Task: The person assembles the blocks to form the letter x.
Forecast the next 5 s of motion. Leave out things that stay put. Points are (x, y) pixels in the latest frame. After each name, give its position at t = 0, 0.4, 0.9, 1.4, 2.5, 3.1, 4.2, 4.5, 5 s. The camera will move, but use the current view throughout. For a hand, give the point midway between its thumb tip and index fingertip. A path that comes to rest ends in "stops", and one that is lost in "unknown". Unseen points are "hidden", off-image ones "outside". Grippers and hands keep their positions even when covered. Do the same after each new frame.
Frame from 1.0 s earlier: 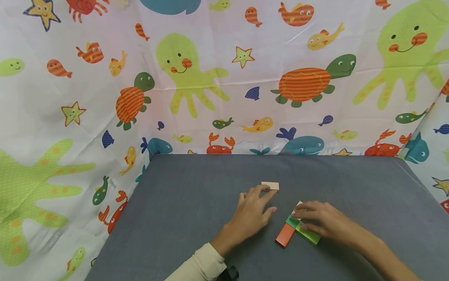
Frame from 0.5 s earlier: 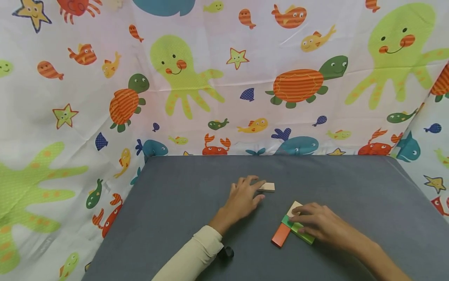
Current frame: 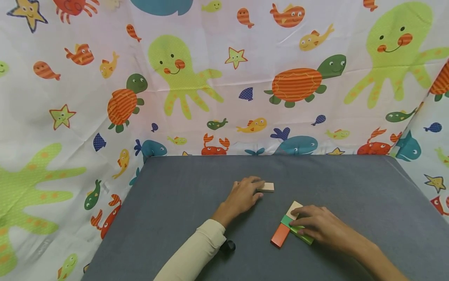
natural wood rectangular block: (265, 187) (265, 187) (265, 187) (265, 187) (265, 197) (270, 207) (272, 211) (274, 212) (275, 213)
left hand: (265, 188) (264, 189) (264, 187) (264, 186) (263, 193) (267, 203) (270, 206) stops

